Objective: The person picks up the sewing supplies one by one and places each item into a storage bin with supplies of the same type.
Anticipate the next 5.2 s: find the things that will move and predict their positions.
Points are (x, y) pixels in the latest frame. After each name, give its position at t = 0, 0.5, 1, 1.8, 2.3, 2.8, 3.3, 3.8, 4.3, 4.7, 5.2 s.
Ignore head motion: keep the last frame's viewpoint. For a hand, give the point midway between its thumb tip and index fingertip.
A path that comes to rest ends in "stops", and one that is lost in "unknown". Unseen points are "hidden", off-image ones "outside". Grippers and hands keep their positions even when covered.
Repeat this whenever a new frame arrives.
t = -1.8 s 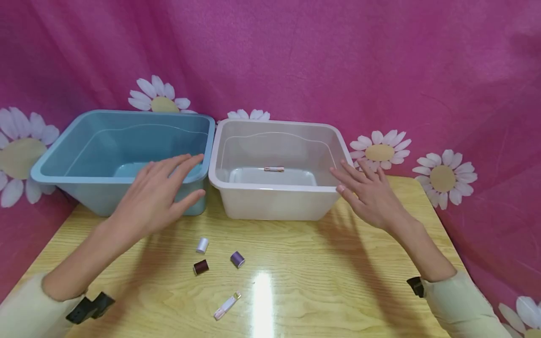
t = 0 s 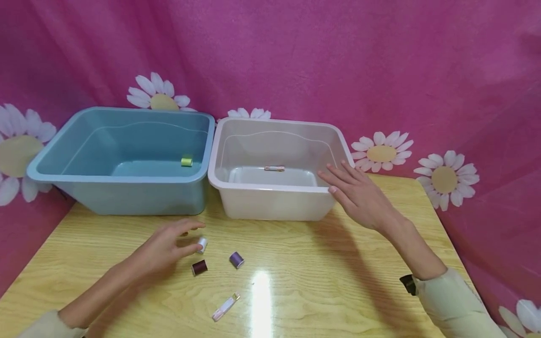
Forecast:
white thread spool: (202, 245) (203, 245) (204, 245) (199, 237) (193, 228) (181, 213) (167, 193) (157, 169) (153, 156) (149, 151) (148, 148)
left hand: (211, 232) (214, 238) (214, 242) (207, 235) (199, 229) (185, 217) (171, 199) (163, 173) (159, 160) (157, 155) (156, 151)

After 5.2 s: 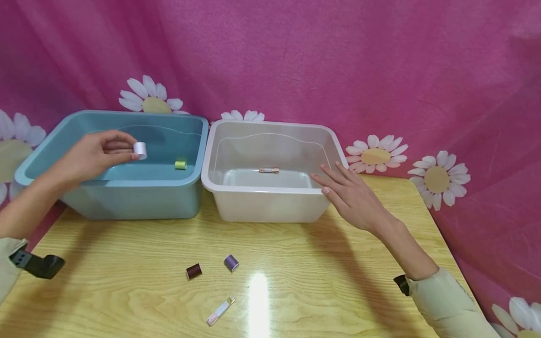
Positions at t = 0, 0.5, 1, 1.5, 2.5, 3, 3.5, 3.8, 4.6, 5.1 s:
white thread spool: (140, 150) (143, 156) (147, 162) (146, 167) (146, 165) (152, 176) hidden hidden hidden hidden
left hand: (149, 153) (153, 157) (157, 162) (156, 166) (155, 165) (154, 163) (156, 155) (156, 150) (155, 156) (155, 180)

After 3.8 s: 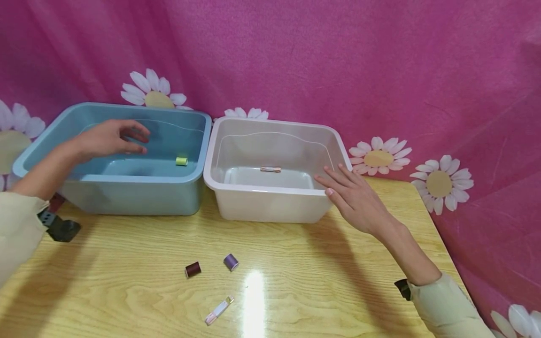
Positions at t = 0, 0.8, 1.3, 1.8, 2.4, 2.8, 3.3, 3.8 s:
left hand: (158, 145) (157, 151) (157, 176) (172, 207) (189, 228) (196, 239) (200, 247) (203, 254)

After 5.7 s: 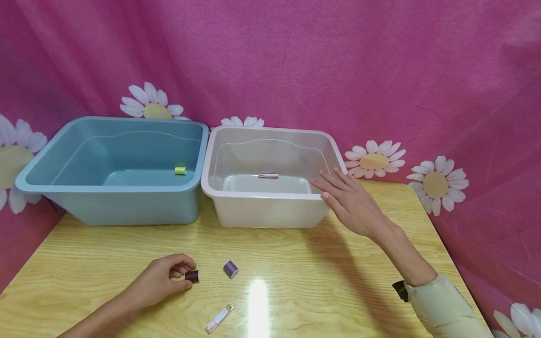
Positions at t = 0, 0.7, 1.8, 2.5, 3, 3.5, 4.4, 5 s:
dark brown thread spool: (192, 276) (192, 276) (183, 259) (173, 239) (167, 229) (156, 215) (142, 195) (134, 177)
left hand: (203, 272) (202, 272) (195, 257) (183, 238) (176, 228) (167, 216) (154, 196) (148, 180)

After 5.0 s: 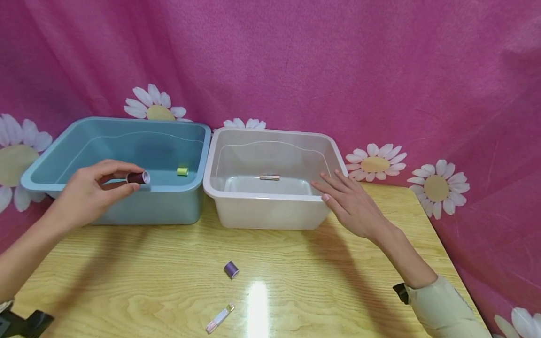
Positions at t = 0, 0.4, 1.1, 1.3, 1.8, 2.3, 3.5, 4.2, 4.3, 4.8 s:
dark brown thread spool: (138, 177) (136, 170) (137, 161) (137, 159) (136, 157) (141, 154) (151, 159) (151, 162) stops
left hand: (151, 181) (149, 172) (149, 162) (149, 160) (149, 157) (154, 154) (160, 158) (160, 162) stops

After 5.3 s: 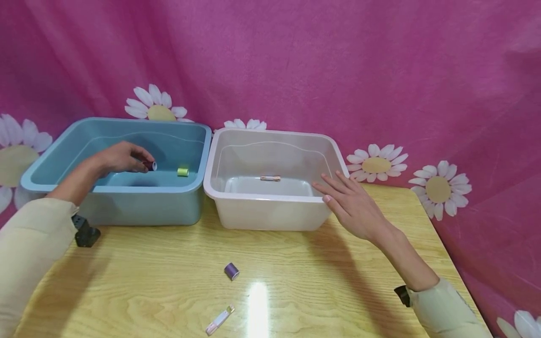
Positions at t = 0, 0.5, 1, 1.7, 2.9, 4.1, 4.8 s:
dark brown thread spool: (150, 165) (152, 167) (152, 167) (122, 181) stops
left hand: (161, 167) (160, 169) (160, 170) (160, 166) (167, 151) (182, 204) (206, 232)

